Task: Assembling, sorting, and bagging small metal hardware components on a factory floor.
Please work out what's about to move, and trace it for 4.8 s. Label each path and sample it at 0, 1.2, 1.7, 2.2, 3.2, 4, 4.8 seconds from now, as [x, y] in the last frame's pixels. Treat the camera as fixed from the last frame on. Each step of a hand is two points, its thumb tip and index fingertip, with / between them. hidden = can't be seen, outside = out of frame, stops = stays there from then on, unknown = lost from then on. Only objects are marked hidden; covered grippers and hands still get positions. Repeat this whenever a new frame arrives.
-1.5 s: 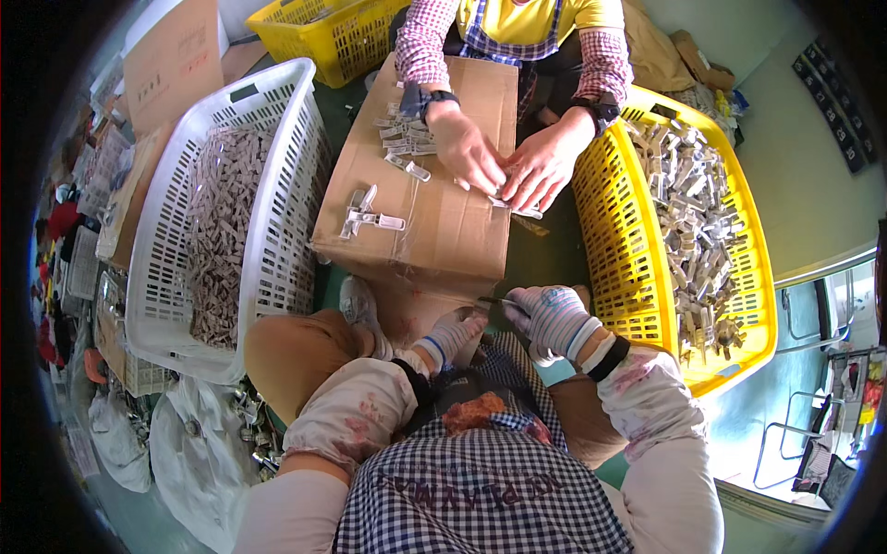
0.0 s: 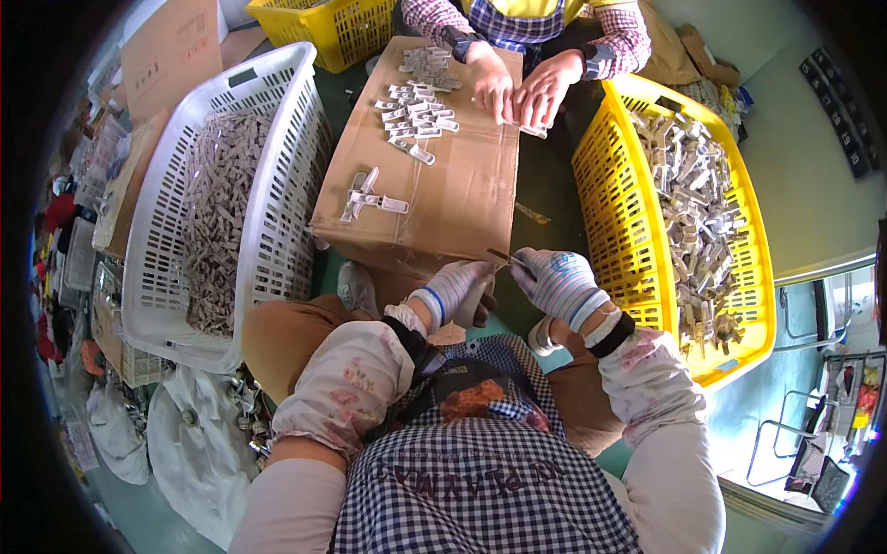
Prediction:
utility knife: [509, 259] [504, 266] [503, 267] [501, 273] [498, 330] stops
roll of clear tape: [474, 299] [466, 317] [452, 297] [444, 236] [462, 217] stops
left hand: [487, 270]/[488, 281] [472, 320]/[473, 316] [458, 306]/[470, 277] [447, 218]/[453, 208] [468, 186]/[476, 192] [468, 189]/[475, 194] [471, 190]/[476, 199]
right hand: [512, 268]/[521, 264] [505, 275]/[515, 275] [507, 273]/[512, 270] [505, 281]/[512, 278] [506, 333]/[514, 328] stops

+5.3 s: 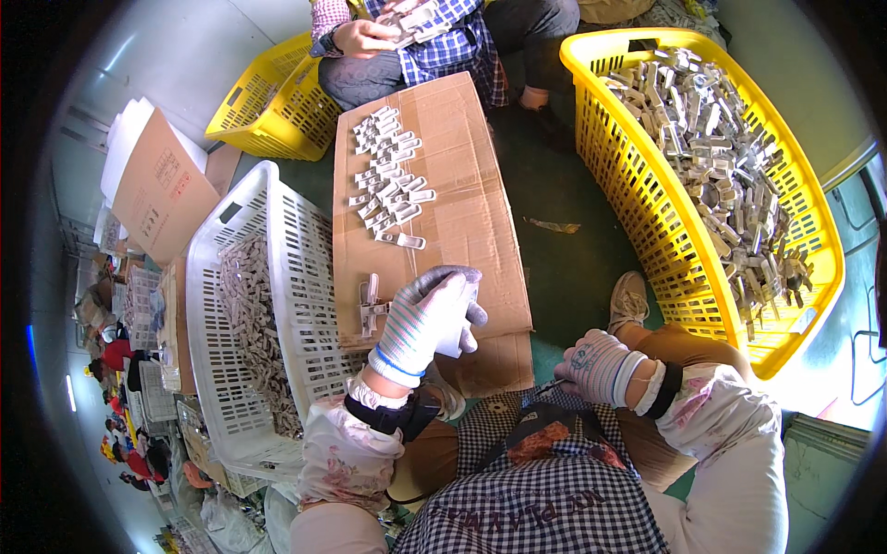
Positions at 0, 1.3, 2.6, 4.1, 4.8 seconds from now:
roll of clear tape: [457, 317] [446, 291] [461, 264] [409, 199] [512, 365]
left hand: [456, 281]/[469, 281] [438, 254]/[449, 256] [436, 223]/[445, 223] [395, 165]/[403, 171] [488, 345]/[503, 336]

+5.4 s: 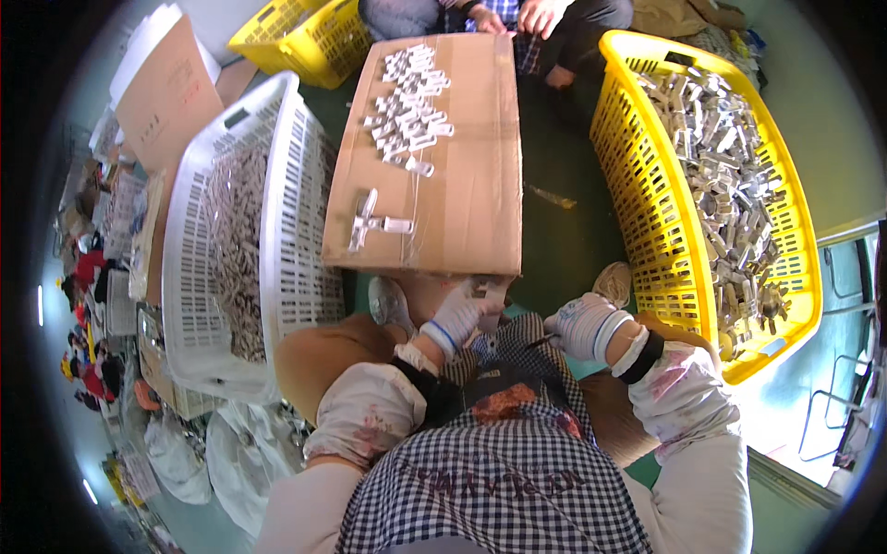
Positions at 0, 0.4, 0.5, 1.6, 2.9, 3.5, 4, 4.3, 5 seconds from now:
utility knife: [543, 341] [551, 337] [551, 338] hidden [466, 279] [462, 230] stops
roll of clear tape: [488, 303] [499, 310] [499, 309] [503, 312] hidden hidden [518, 290] [520, 289] [515, 302]
left hand: [494, 298]/[491, 280] [501, 280]/[503, 284] [502, 284]/[503, 286] [503, 286]/[508, 289] [509, 323]/[515, 306] [519, 273]/[519, 273] [519, 274]/[523, 276] [517, 273]/[517, 277] [520, 291]/[523, 277]
right hand: [552, 341]/[555, 331] [555, 338]/[563, 328] [555, 339]/[563, 328] [555, 347]/[557, 340] [476, 298]/[461, 273] [437, 370]/[434, 352] [429, 377]/[441, 354] [430, 375]/[440, 360] [455, 376]/[465, 352]

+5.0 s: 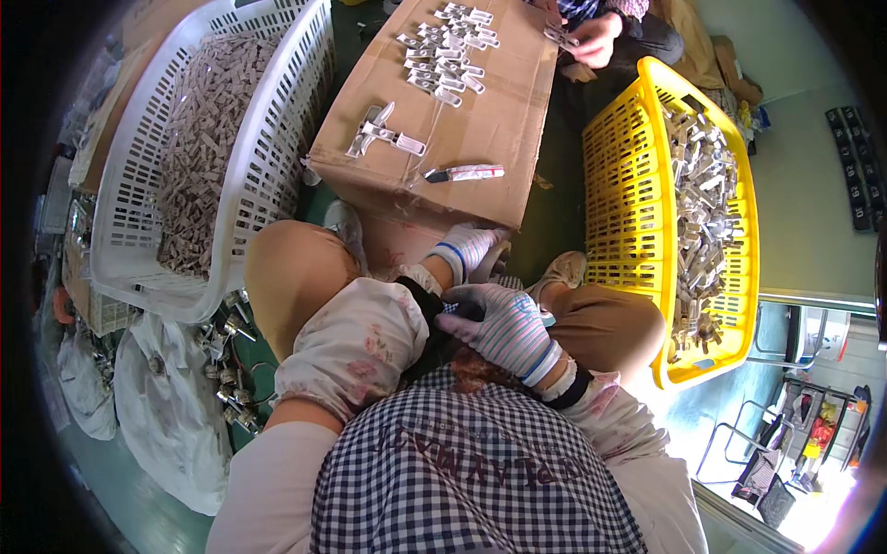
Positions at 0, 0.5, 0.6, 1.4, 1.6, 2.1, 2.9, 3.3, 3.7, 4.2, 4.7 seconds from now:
left hand: [502, 249]/[505, 237] [497, 236]/[492, 229] [506, 236]/[503, 243] [502, 231]/[501, 239] stops
right hand: [440, 318]/[447, 296] [442, 301]/[448, 289] [443, 303]/[449, 291] [438, 296]/[443, 290] [436, 301]/[451, 297] [429, 323]/[446, 293] [436, 300]/[454, 296] [441, 301]/[460, 301] [452, 308]/[469, 301] [432, 332]/[461, 308] [439, 322]/[458, 286]

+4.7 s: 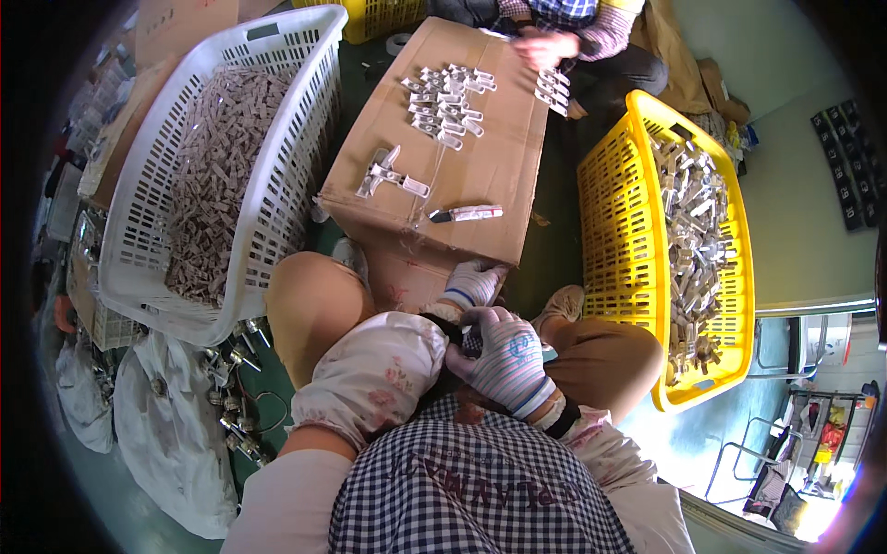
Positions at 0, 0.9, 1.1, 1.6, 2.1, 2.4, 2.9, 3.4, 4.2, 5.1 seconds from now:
utility knife: [466, 213] [466, 213] [466, 213] [463, 213] [533, 181] [640, 203] [523, 278] [524, 291] [519, 298] [669, 220]
roll of clear tape: [495, 281] hidden hidden [491, 273] [487, 282] [476, 290] [470, 310] [478, 304] [477, 302] [469, 293]
left hand: [499, 265]/[496, 266] [489, 286]/[486, 287] [487, 298]/[485, 299] [496, 269]/[498, 270] [494, 276]/[495, 280] [484, 269]/[484, 274] [472, 280]/[473, 283] [477, 281]/[479, 281] [486, 271]/[482, 280] [487, 272]/[482, 280]
right hand: [445, 350]/[462, 317] [418, 321]/[418, 288] [423, 325]/[417, 297] [477, 204]/[474, 191] [537, 205]/[539, 195] [644, 217]/[629, 196] [528, 290]/[531, 273] [520, 299]/[523, 287] [521, 304]/[524, 298] [654, 244]/[649, 230]

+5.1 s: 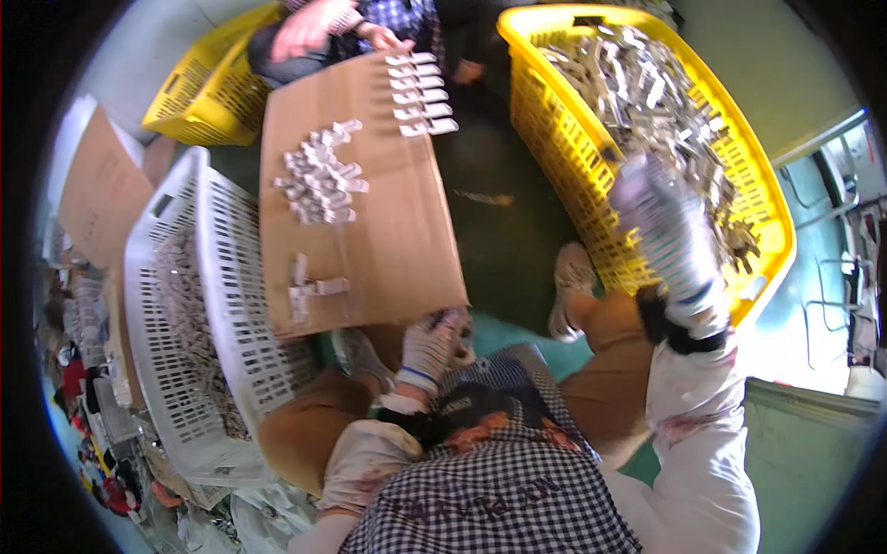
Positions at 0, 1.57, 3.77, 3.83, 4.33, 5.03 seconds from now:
utility knife: [617, 163] hidden [398, 268] stops
left hand: [461, 310]/[465, 315] [450, 293]/[441, 291] [455, 325]/[462, 331] [465, 313]/[474, 317] [252, 541]/[244, 536] [349, 475]/[358, 495]
right hand: [608, 210]/[597, 191] [316, 360]/[309, 338] [464, 340]/[459, 327] [473, 320]/[465, 306] [457, 294]/[458, 270] [491, 292]/[494, 278]

